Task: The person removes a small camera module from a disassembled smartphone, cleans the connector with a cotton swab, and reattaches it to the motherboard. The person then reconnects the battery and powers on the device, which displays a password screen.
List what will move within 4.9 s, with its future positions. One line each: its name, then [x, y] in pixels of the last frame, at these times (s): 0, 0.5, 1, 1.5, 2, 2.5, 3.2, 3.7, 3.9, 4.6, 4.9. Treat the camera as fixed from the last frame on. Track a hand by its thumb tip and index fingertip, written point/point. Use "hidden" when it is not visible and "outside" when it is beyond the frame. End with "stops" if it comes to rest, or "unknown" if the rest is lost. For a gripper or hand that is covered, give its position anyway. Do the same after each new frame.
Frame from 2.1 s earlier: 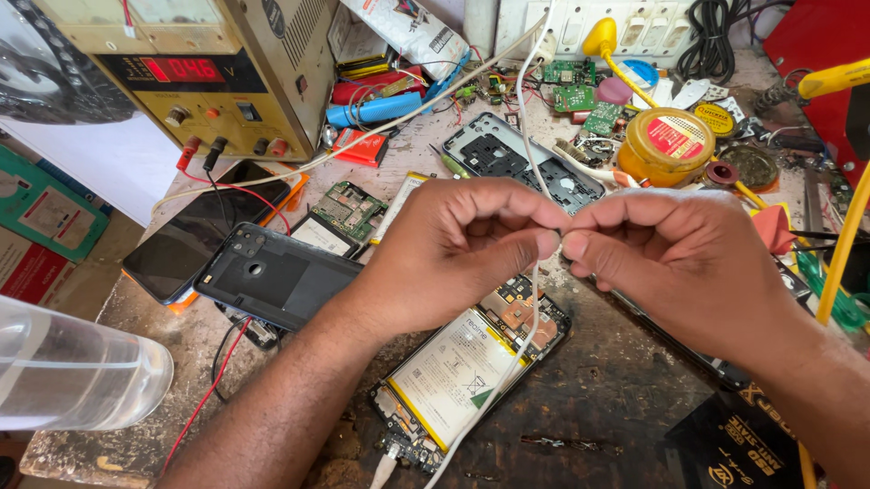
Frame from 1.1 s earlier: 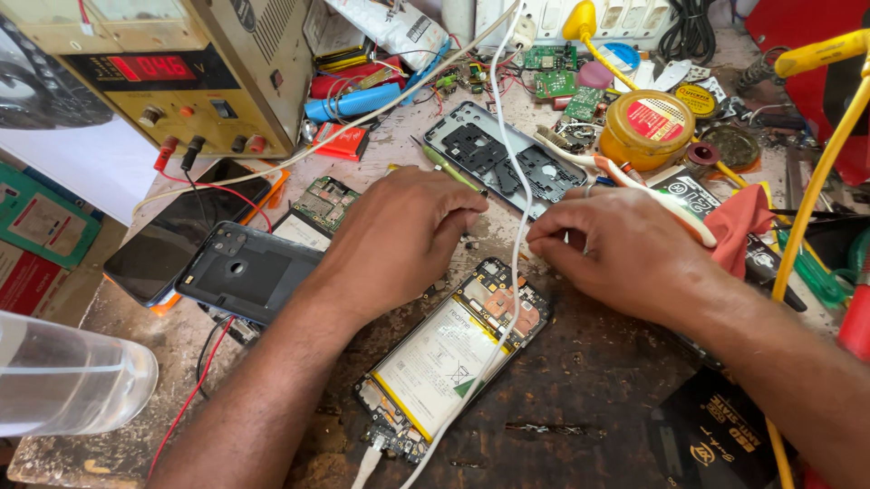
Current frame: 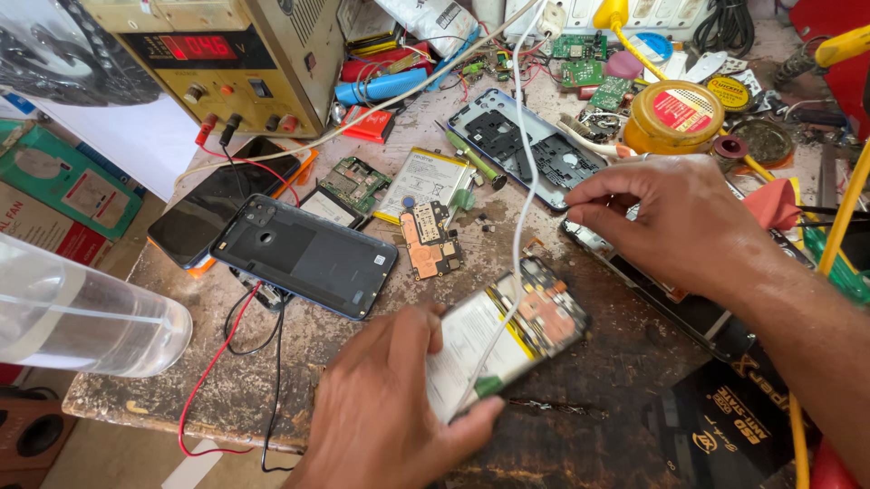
open smartphone with white and yellow battery: [492, 340] [526, 383] [534, 361] stops
phone motherboard with copper foil: [431, 239] [431, 239] [431, 239] [432, 229] [498, 196] [510, 202] [522, 210] [531, 211] [531, 210] [531, 214] [523, 207]
tiny black camera module: hidden hidden [562, 227] [564, 206] [567, 179] [551, 182] [541, 193] [622, 139] [625, 152] [577, 173] [586, 168]
left hand: [481, 409]/[432, 325] [511, 456]/[474, 365] [399, 208]/[382, 177] [435, 255]/[425, 192] [501, 214]/[514, 168] [519, 226]/[529, 182] [531, 235]/[541, 195] [523, 231]/[537, 191] [525, 232]/[536, 191] [522, 235]/[537, 193] [515, 229]/[533, 177]
right hand: [577, 214]/[575, 197] [558, 247]/[548, 231] [564, 226]/[571, 212] [591, 183]/[587, 168] [581, 197]/[581, 165] [566, 207]/[562, 161] [554, 218]/[550, 174] [640, 151]/[641, 129] [651, 149]/[643, 126] [602, 183]/[590, 150] [609, 179]/[595, 154]

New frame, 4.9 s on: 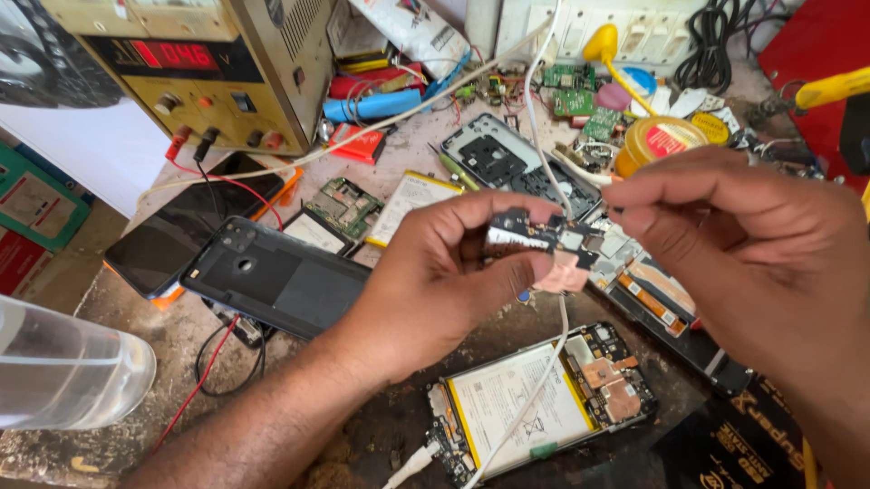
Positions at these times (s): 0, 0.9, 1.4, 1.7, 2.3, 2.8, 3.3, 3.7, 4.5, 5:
phone motherboard with copper foil: [548, 249] [529, 252] [534, 381] [534, 400] [535, 401] [527, 407] [523, 391] [524, 395] [537, 298] [546, 277]
tiny black camera module: [613, 209] hidden hidden hidden hidden hidden hidden hidden [598, 304] [604, 268]
left hand: [537, 271]/[555, 216] [520, 260]/[532, 177] [516, 384]/[601, 346] [530, 416]/[603, 388] [537, 418]/[607, 394] [526, 429]/[607, 408] [523, 404]/[601, 383] [524, 405]/[602, 382] [549, 316]/[572, 250] [553, 297]/[553, 238]
right hand: [637, 222]/[624, 197] [612, 243]/[602, 213] [679, 363]/[659, 358] [667, 374]/[640, 378] [649, 363]/[632, 375] [660, 372]/[621, 376] [699, 371]/[632, 365] [693, 385]/[627, 371] [618, 319]/[605, 292] [621, 288]/[611, 252]

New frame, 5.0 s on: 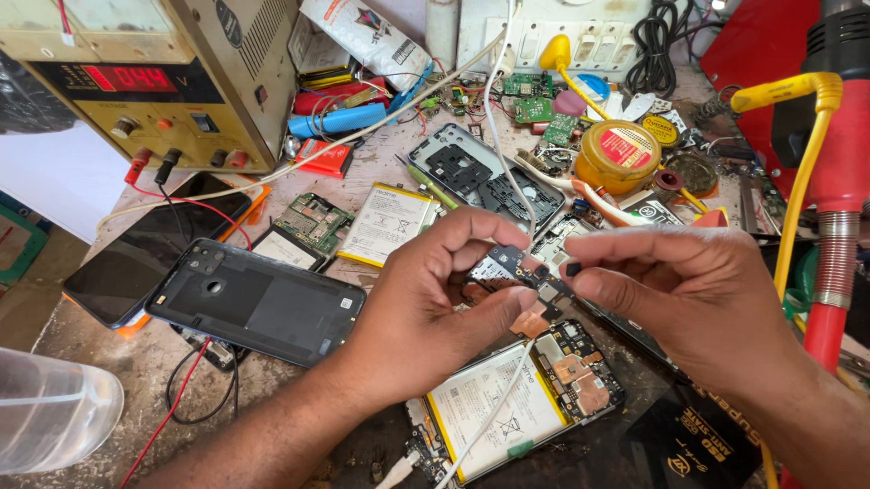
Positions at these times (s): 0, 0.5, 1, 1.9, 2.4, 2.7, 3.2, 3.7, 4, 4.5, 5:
tiny black camera module: [572, 269] [573, 279] [561, 284] [575, 285] [572, 287] [566, 294] [573, 289] [560, 292] [569, 285] [550, 292] [546, 292]
left hand: [524, 300]/[520, 243] [519, 298]/[513, 235] [524, 296]/[529, 242] [525, 303]/[536, 247] [531, 303]/[538, 247] [531, 307]/[541, 252] [532, 305]/[538, 245] [534, 306]/[536, 248] [535, 302]/[527, 247] [543, 312]/[533, 256] [535, 301]/[528, 256]
right hand: [589, 286]/[578, 253] [593, 278]/[584, 265] [583, 296]/[569, 276] [593, 294]/[576, 274] [584, 305]/[579, 263] [586, 302]/[577, 283] [591, 301]/[568, 274] [577, 307]/[562, 278] [585, 310]/[572, 278] [564, 314]/[557, 285] [564, 316]/[549, 287]

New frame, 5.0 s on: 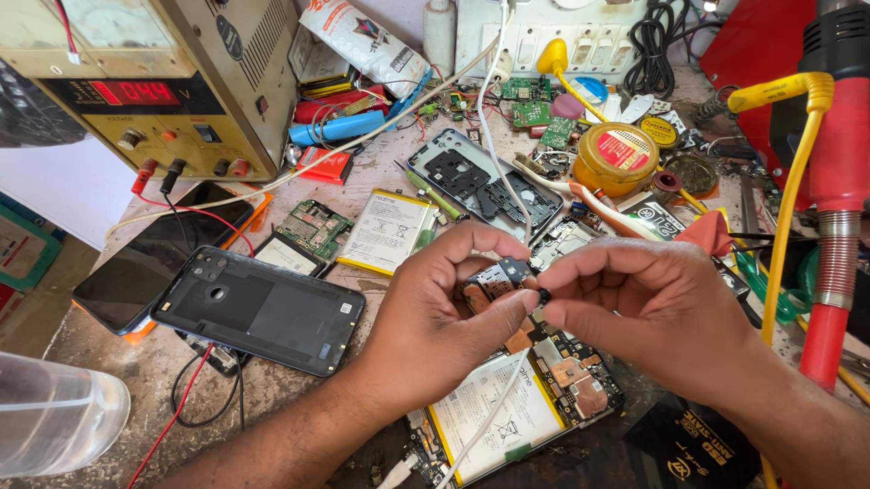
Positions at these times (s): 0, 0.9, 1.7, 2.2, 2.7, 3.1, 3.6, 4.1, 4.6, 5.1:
phone motherboard with copper foil: [506, 287] [504, 290] [509, 296] [510, 298] [516, 299] [523, 301] [567, 290] [541, 262] [537, 276] [529, 273]
left hand: [530, 304]/[523, 259] [530, 303]/[527, 261] [531, 312]/[535, 251] [532, 312]/[529, 253] [537, 321]/[535, 255] [535, 324]/[532, 263] [557, 373]/[523, 223] [489, 259]/[500, 210] [496, 257]/[498, 214] [488, 263]/[484, 217]
right hand: [560, 318]/[546, 290] [558, 295]/[540, 286] [568, 323]/[565, 266] [572, 327]/[578, 283] [572, 321]/[586, 283] [565, 325]/[593, 296] [609, 393]/[623, 401] [558, 345]/[568, 346] [566, 284]/[551, 217] [579, 260]/[550, 259]

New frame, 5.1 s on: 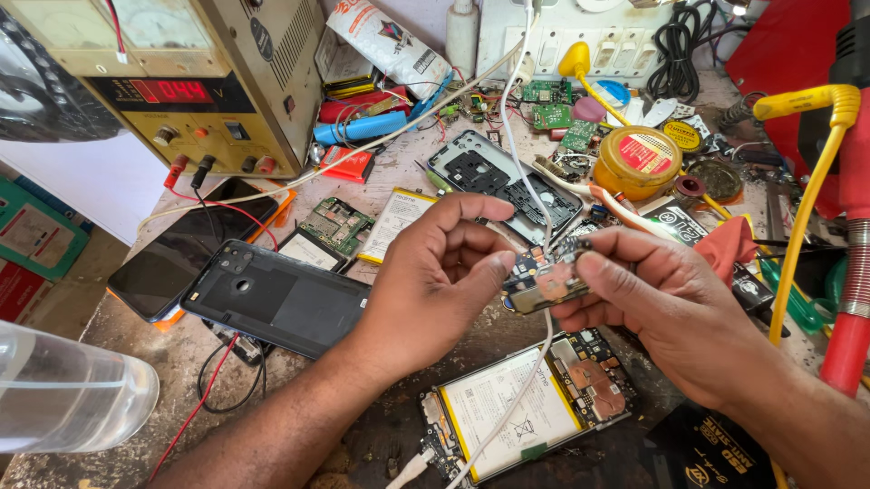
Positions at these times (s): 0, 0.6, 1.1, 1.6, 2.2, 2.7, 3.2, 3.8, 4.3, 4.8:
phone motherboard with copper foil: [549, 274] [534, 288] [540, 287] [533, 273] [411, 181] [450, 196] [456, 202] [448, 202] [405, 179] [385, 202]
left hand: [509, 263]/[506, 217] [518, 275]/[503, 216] [528, 280]/[511, 215] [521, 283]/[490, 219] [416, 176]/[410, 148] [440, 206]/[437, 153] [447, 209]/[447, 159] [437, 205]/[441, 161] [403, 185]/[398, 149] [377, 194]/[387, 158]
right hand: [600, 262]/[570, 261] [588, 282]/[549, 279] [590, 279]/[559, 268] [590, 272]/[566, 264] [476, 237]/[471, 227] [473, 258]/[482, 239] [475, 261]/[495, 242] [496, 243]/[487, 231] [490, 245]/[476, 230] [507, 242]/[504, 231]

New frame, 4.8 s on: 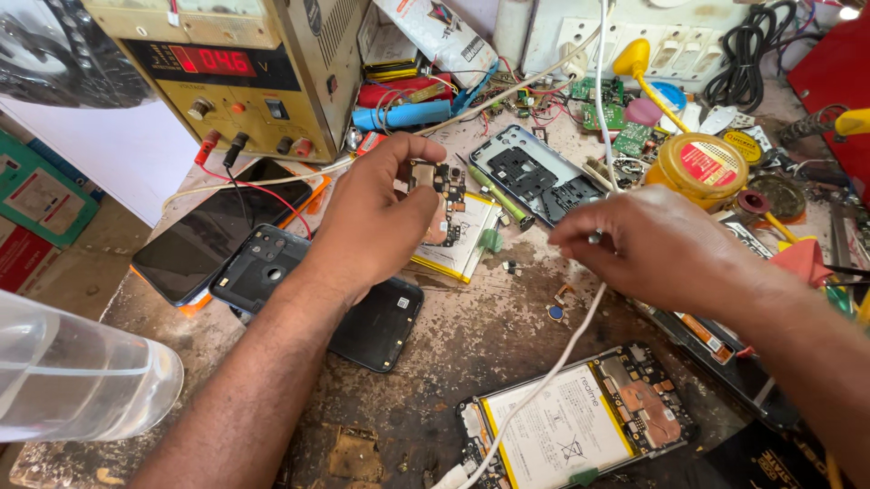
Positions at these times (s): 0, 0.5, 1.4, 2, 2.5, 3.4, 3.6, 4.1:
phone motherboard with copper foil: [435, 201] [416, 193] [477, 225] [519, 236] [539, 247] stops
square silver-rimmed camera module: [595, 238] [555, 213] [553, 206] [601, 216] [595, 217] stops
left hand: [428, 192]/[441, 154] [409, 169]/[420, 150] [457, 188]/[479, 170] [500, 213]/[531, 176] [515, 222]/[543, 182] [512, 227]/[542, 188] [518, 223]/[546, 182] [514, 225]/[541, 188]
right hand: [560, 253]/[555, 240] [570, 224]/[559, 209] [577, 205]/[559, 196] [625, 235]/[607, 198] [621, 245]/[609, 203] [618, 244]/[608, 199] stops

